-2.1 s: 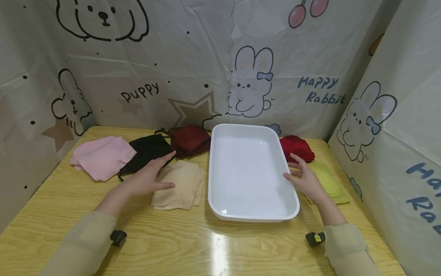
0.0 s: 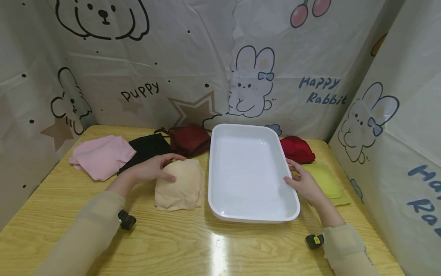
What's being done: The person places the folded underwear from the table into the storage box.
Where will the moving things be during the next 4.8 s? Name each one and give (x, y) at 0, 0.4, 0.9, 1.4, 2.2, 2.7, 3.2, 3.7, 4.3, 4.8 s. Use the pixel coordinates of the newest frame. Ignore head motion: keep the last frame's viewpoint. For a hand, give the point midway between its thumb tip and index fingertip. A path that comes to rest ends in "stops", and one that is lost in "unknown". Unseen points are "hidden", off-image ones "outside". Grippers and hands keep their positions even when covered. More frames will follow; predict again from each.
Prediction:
beige folded underwear: (179, 184) (179, 182) (176, 175) (175, 166) (195, 154) (215, 154) (231, 159) (238, 169) (245, 184) (245, 192)
left hand: (182, 169) (180, 167) (176, 160) (175, 150) (194, 138) (215, 138) (230, 142) (237, 154) (247, 169) (249, 179)

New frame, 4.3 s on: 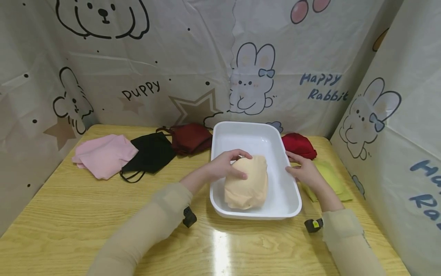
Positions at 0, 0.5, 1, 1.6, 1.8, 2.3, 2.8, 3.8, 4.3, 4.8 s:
beige folded underwear: (247, 182) (247, 189) stops
left hand: (248, 167) (250, 176) (248, 179) (246, 180) (246, 178) (247, 173) (241, 161) (211, 132) (183, 124) (155, 120)

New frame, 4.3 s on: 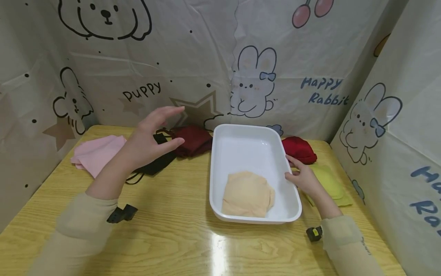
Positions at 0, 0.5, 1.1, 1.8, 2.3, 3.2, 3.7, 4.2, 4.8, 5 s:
left hand: (184, 125) (156, 121) (127, 120) (109, 124) (103, 134) (96, 147) (98, 150) (99, 151) (97, 147) (98, 146)

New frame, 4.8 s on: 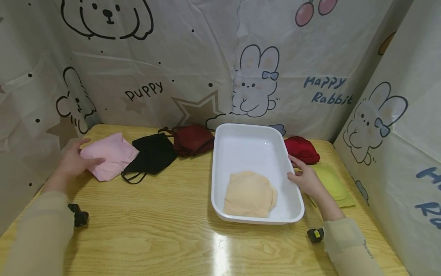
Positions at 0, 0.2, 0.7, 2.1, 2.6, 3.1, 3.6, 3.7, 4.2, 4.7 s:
pink folded underwear: (110, 156) (109, 155) (110, 152) (119, 135) (128, 126) (140, 118) (160, 113) (164, 112) (189, 110) (209, 115)
left hand: (100, 147) (100, 146) (103, 144) (112, 128) (119, 118) (131, 110) (150, 105) (155, 103) (177, 103) (199, 108)

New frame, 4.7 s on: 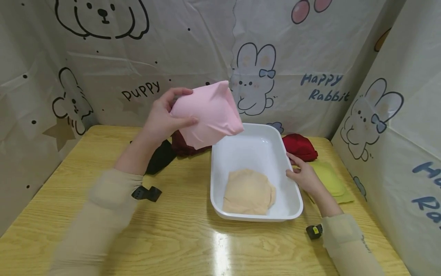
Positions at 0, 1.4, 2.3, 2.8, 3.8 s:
pink folded underwear: (206, 114) (233, 128) (244, 150) (244, 153) (244, 154)
left hand: (196, 107) (225, 120) (240, 141) stops

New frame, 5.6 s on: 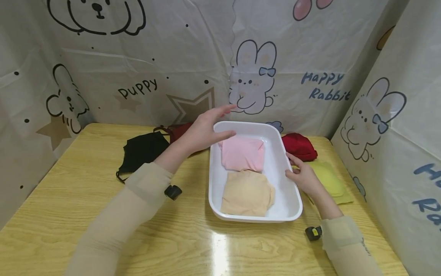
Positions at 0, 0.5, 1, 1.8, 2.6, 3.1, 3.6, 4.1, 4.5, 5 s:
black folded bra with straps: (145, 150) (145, 150) (145, 150) (145, 150) (145, 150) (145, 150) (145, 150) (145, 150) (151, 154) (153, 156)
left hand: (235, 121) (228, 119) (205, 115) (170, 116) (153, 127) (152, 135) (148, 141) (148, 144) stops

